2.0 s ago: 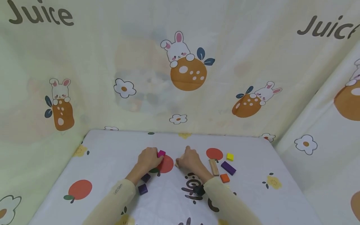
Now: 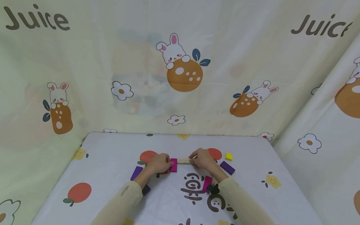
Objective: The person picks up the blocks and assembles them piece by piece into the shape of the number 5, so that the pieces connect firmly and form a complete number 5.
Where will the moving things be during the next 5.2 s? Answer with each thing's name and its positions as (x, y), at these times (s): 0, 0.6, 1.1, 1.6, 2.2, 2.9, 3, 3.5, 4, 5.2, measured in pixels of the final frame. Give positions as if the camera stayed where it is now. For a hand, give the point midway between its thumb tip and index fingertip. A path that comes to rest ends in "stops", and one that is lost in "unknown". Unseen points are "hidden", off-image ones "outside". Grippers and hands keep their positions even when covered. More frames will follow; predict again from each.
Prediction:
magenta rectangular block: (207, 183) (207, 183) (207, 183) (207, 183) (207, 184) (187, 184) (183, 185) (180, 185) (175, 182) (173, 178)
plain wooden block: (213, 168) (213, 168) (213, 168) (213, 168) (213, 167) (199, 171) (198, 173) (196, 177) (195, 178) (188, 180)
left hand: (178, 163) (179, 163) (177, 160) (183, 160) (215, 182) (195, 181) (192, 183) (184, 182) (181, 183) (178, 183)
right hand: (195, 158) (194, 159) (198, 155) (215, 157) (218, 166) (205, 171) (204, 174) (207, 174) (204, 176) (201, 179)

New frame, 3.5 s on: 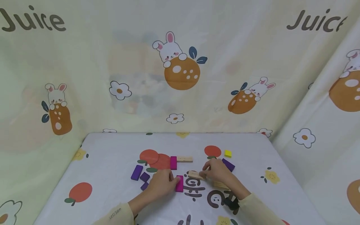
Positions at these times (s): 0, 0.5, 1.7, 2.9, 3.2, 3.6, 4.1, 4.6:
magenta rectangular block: (179, 183) (175, 180) (173, 176) stops
plain wooden block: (195, 175) (194, 175) (188, 178) stops
right hand: (206, 171) (204, 173) (201, 176) (198, 174) stops

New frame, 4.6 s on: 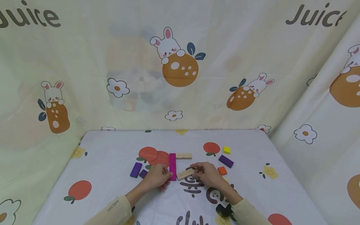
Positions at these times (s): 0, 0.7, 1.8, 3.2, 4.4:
orange cube: (222, 171) (222, 171) (222, 171) (201, 156) (194, 155)
left hand: (177, 174) (182, 163) (182, 172) (180, 168) (180, 168)
right hand: (197, 169) (223, 160) (229, 169) (208, 156) (227, 142)

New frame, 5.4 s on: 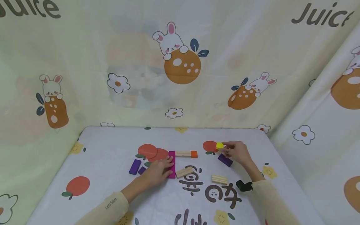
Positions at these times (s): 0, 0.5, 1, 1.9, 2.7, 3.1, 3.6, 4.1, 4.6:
yellow cube: (220, 146) (200, 164) (200, 164) (197, 168) stops
right hand: (226, 146) (208, 163) (207, 162) (204, 165) (205, 167) (205, 167) (212, 157) (228, 157) (224, 158)

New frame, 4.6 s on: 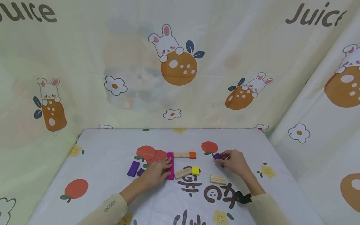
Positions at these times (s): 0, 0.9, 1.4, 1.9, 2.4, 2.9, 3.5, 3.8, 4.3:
purple rectangular block: (220, 158) (203, 188) (202, 191) (198, 188) (197, 186) (197, 186) (197, 186) (197, 185) (197, 183)
right hand: (223, 158) (206, 186) (209, 187) (206, 184) (205, 183) (204, 185) (201, 185) (201, 183) (201, 182)

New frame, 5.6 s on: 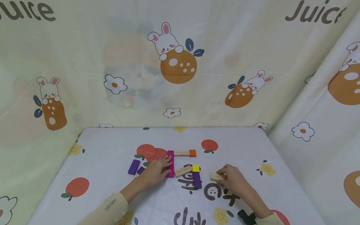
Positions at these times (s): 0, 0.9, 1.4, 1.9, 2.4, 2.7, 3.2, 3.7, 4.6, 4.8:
striped wooden block: (218, 178) (206, 205) (207, 206) (197, 204) (191, 200) stops
left hand: (178, 165) (178, 165) (178, 165) (179, 165) (179, 165) (178, 165) (179, 165) (180, 156) (196, 203) (196, 202)
right hand: (221, 175) (210, 199) (210, 206) (200, 203) (195, 200) (202, 173) stops

